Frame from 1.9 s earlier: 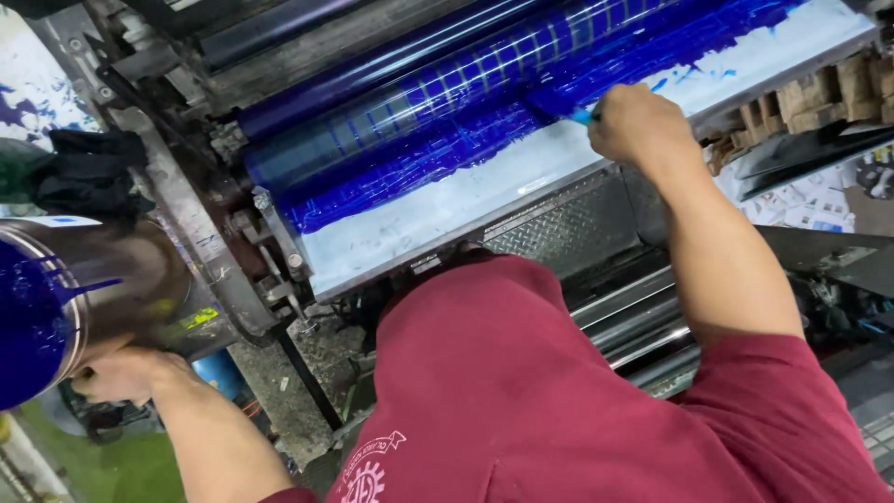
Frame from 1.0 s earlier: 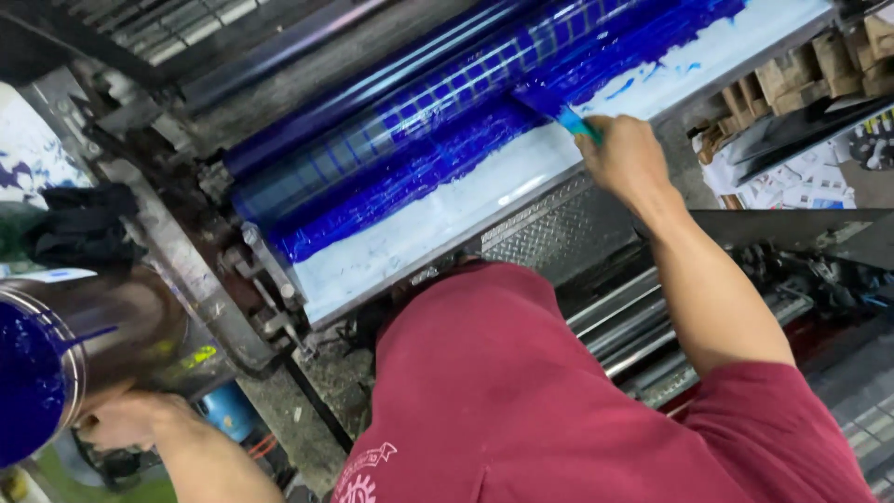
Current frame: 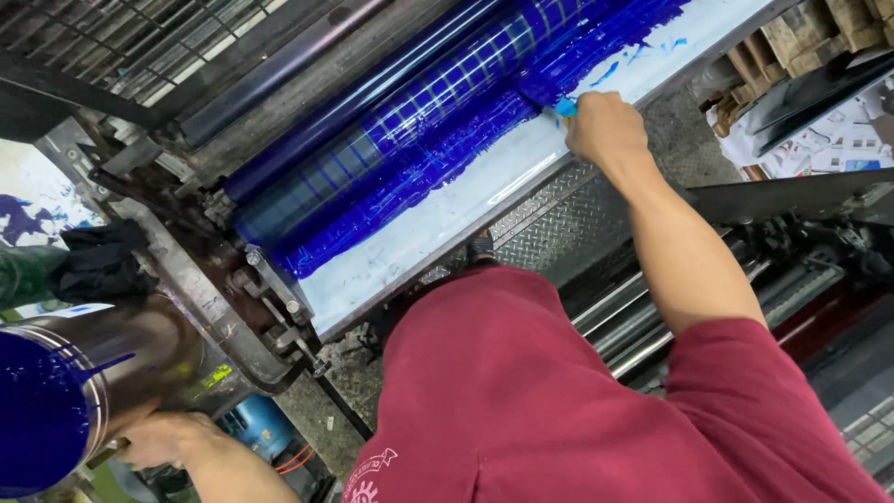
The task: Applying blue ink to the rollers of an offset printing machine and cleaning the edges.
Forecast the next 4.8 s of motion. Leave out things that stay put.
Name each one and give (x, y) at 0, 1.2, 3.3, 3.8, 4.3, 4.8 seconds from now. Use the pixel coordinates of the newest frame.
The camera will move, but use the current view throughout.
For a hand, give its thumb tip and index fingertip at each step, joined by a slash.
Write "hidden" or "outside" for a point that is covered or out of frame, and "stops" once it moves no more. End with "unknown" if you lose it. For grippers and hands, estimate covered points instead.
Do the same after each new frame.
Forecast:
ink spatula with teal handle: (560, 105) (43, 357) (591, 91) (584, 85) (655, 70) (670, 66)
left hand: (128, 423)/(125, 434) (105, 431)/(117, 435) unknown
right hand: (575, 126)/(585, 116) (109, 294)/(63, 324) (600, 104)/(609, 96) (596, 111)/(601, 89) (674, 87)/(677, 79) (691, 87)/(691, 80)

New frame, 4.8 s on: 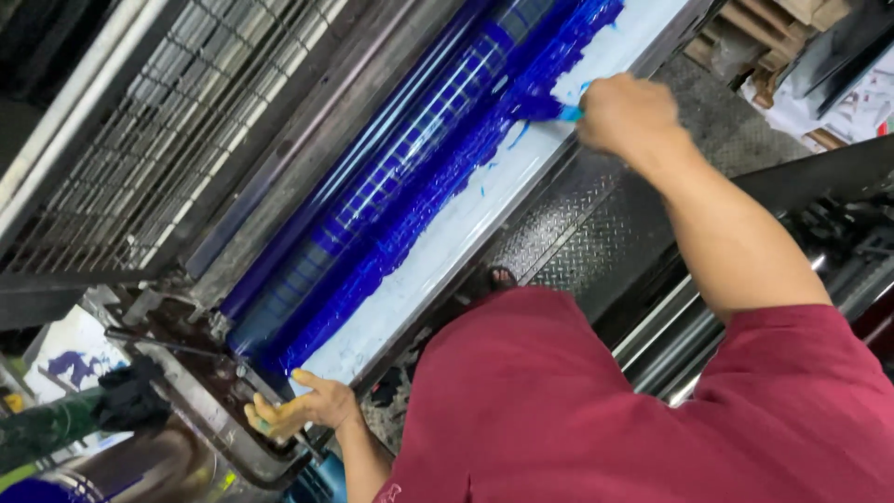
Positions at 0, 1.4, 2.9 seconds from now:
ink spatula with teal handle: (564, 112) (555, 103) (87, 483)
left hand: (292, 371)/(259, 397) (292, 378)/(257, 400) outside
right hand: (589, 127)/(591, 117) (571, 117)/(574, 103) (96, 430)/(75, 466)

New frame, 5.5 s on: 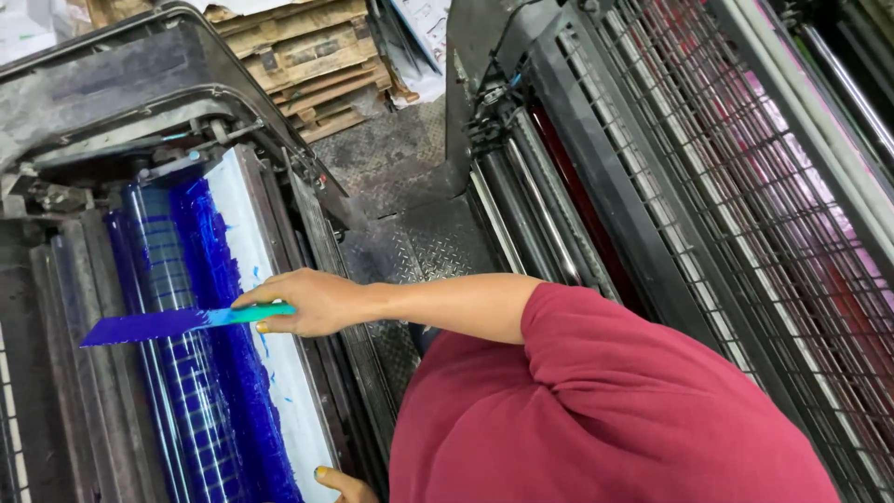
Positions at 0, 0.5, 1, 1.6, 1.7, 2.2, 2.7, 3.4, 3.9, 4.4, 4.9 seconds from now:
ink spatula with teal handle: (200, 320) (178, 341) (171, 363) (213, 225) (218, 220) (224, 222) (227, 259) (210, 292) (229, 324) (229, 346) (228, 362)
right hand: (260, 332)/(232, 308) (244, 344)/(209, 328) (250, 350)/(212, 341) (231, 216)/(232, 197) (231, 209)/(234, 186) (236, 221)/(229, 207) (243, 248)/(234, 237) (236, 288)/(227, 273) (251, 328)/(241, 314) (257, 346)/(245, 332) (259, 363)/(247, 347)

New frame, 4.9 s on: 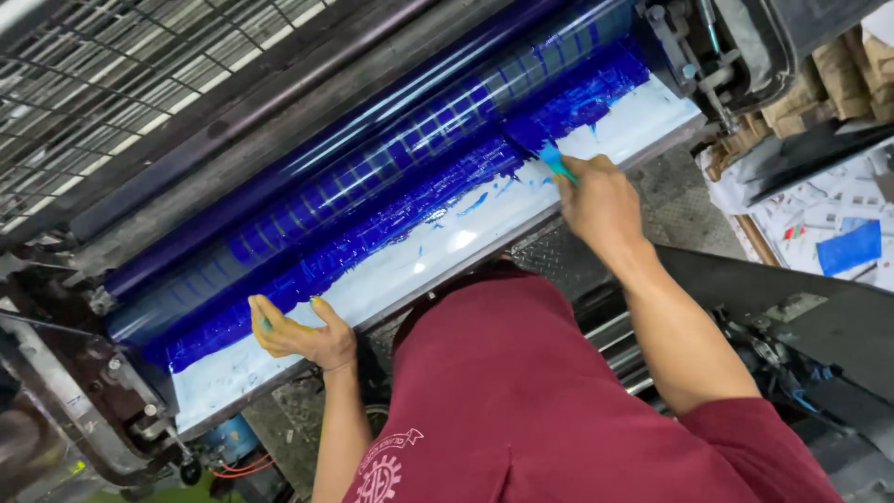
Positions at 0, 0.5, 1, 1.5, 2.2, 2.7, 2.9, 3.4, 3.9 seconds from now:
ink spatula with teal handle: (546, 152) (528, 167) (510, 187) (472, 211) (469, 207) (476, 223) (489, 227) (483, 230) (418, 249)
left hand: (314, 295)/(258, 296) (318, 288)/(261, 287) (320, 288)/(264, 281) (329, 302)/(264, 287) (305, 338)/(250, 339) (314, 337)/(256, 341) (315, 337)/(258, 341) (317, 337)/(257, 342) (327, 368)/(260, 364)
right hand: (563, 184)/(566, 163) (542, 200)/(545, 177) (526, 223)/(530, 199) (488, 239)/(492, 217) (485, 230)/(487, 206) (498, 255)/(501, 226) (510, 264)/(509, 231) (507, 262)/(504, 230) (452, 287)/(451, 253)

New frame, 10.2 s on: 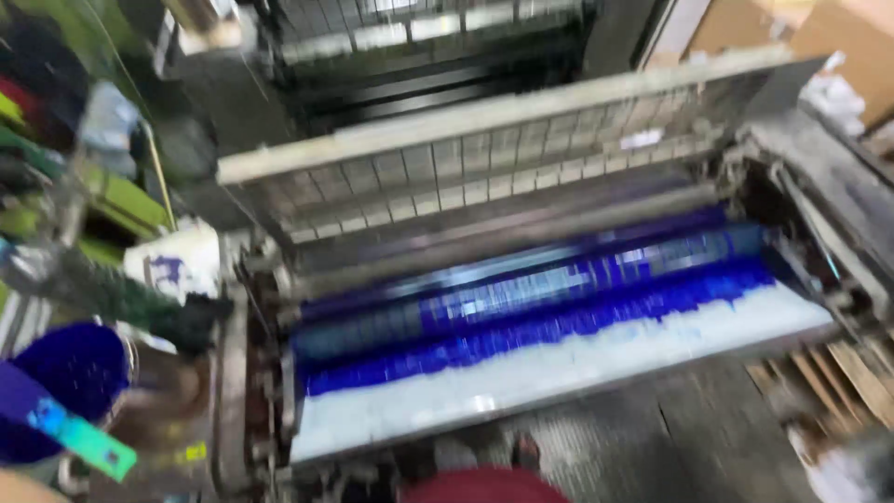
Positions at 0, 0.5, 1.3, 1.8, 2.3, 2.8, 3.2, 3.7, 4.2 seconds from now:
ink spatula with teal handle: (50, 418) (50, 418) (50, 418) outside (356, 349) (676, 269) (765, 234) (796, 240) (817, 223)

